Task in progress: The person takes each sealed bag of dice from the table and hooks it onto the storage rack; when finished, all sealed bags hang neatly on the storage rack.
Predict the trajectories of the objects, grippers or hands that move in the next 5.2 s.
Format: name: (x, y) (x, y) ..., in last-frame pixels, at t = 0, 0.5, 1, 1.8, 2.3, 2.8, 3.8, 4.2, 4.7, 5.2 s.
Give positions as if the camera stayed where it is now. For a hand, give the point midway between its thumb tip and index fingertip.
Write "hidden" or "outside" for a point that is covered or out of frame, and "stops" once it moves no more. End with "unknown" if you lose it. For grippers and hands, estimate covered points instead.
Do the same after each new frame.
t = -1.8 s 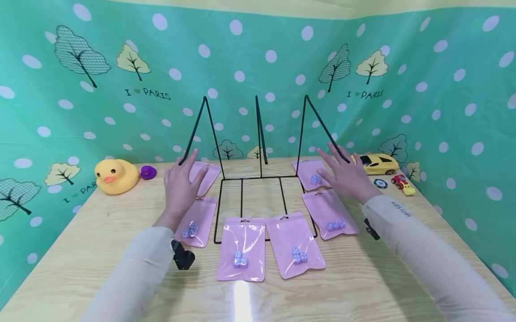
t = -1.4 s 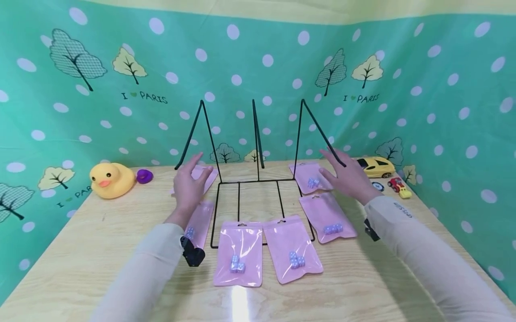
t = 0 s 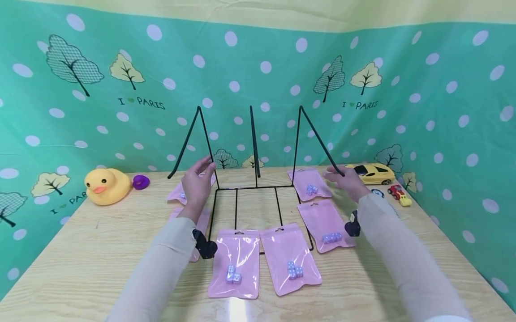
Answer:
pink sealed bag of dice: (309, 184) (309, 184) (308, 184) (311, 181) (313, 179) (318, 174) (319, 178) (318, 191) (321, 209) (333, 213)
right hand: (325, 173) (319, 178) (319, 180) (319, 176) (319, 172) (324, 166) (328, 173) (327, 185) (336, 206) (352, 208)

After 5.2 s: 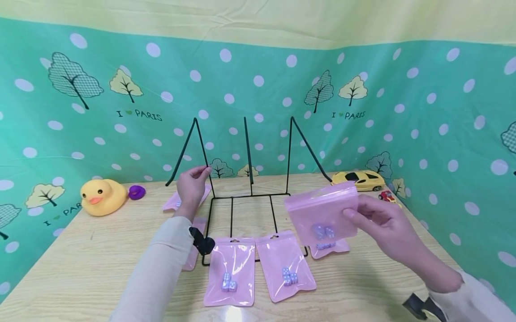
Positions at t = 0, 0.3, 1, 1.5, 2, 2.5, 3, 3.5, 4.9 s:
pink sealed bag of dice: (322, 215) (329, 209) (322, 199) (315, 194) (308, 182) (302, 168) (299, 159) (295, 153) (295, 146)
right hand: (341, 211) (349, 205) (339, 198) (329, 190) (320, 178) (316, 164) (312, 153) (307, 146) (305, 146)

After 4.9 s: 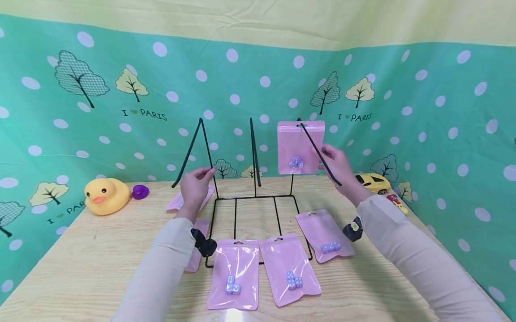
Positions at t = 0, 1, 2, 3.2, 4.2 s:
pink sealed bag of dice: (325, 235) (325, 235) (325, 235) (329, 232) (336, 230)
right hand: (311, 148) (319, 200) (320, 219) (322, 218) (332, 208)

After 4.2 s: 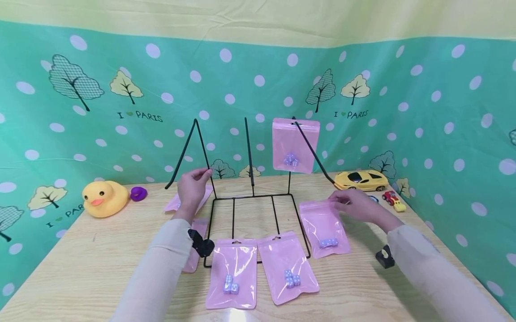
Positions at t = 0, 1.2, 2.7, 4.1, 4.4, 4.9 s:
pink sealed bag of dice: (324, 229) (334, 208) (326, 211) (309, 173) (304, 165) (300, 156)
right hand: (329, 206) (348, 197) (353, 189) (324, 152) (319, 147) (312, 136)

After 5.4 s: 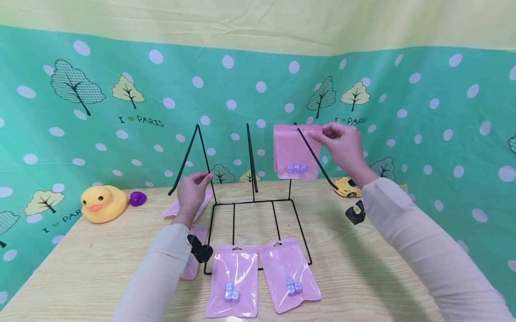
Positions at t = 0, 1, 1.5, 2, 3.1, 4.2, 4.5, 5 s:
right hand: (310, 133) (316, 132) (316, 157) (302, 196) (287, 245) (289, 251) (289, 252) (291, 245)

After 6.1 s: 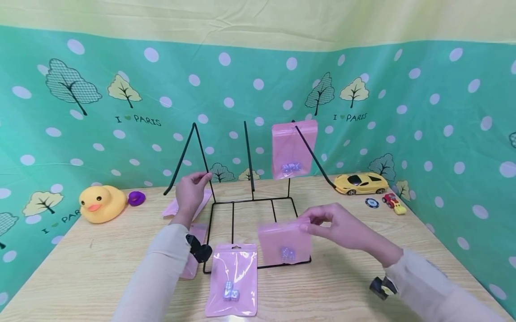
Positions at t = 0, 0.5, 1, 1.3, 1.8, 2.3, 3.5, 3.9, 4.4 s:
pink sealed bag of dice: (285, 243) (277, 240) (263, 234) (257, 228) (250, 220) (249, 207) (246, 167) (245, 160) (245, 154)
right hand: (298, 230) (293, 220) (283, 211) (279, 204) (271, 197) (269, 186) (261, 151) (260, 143) (258, 136)

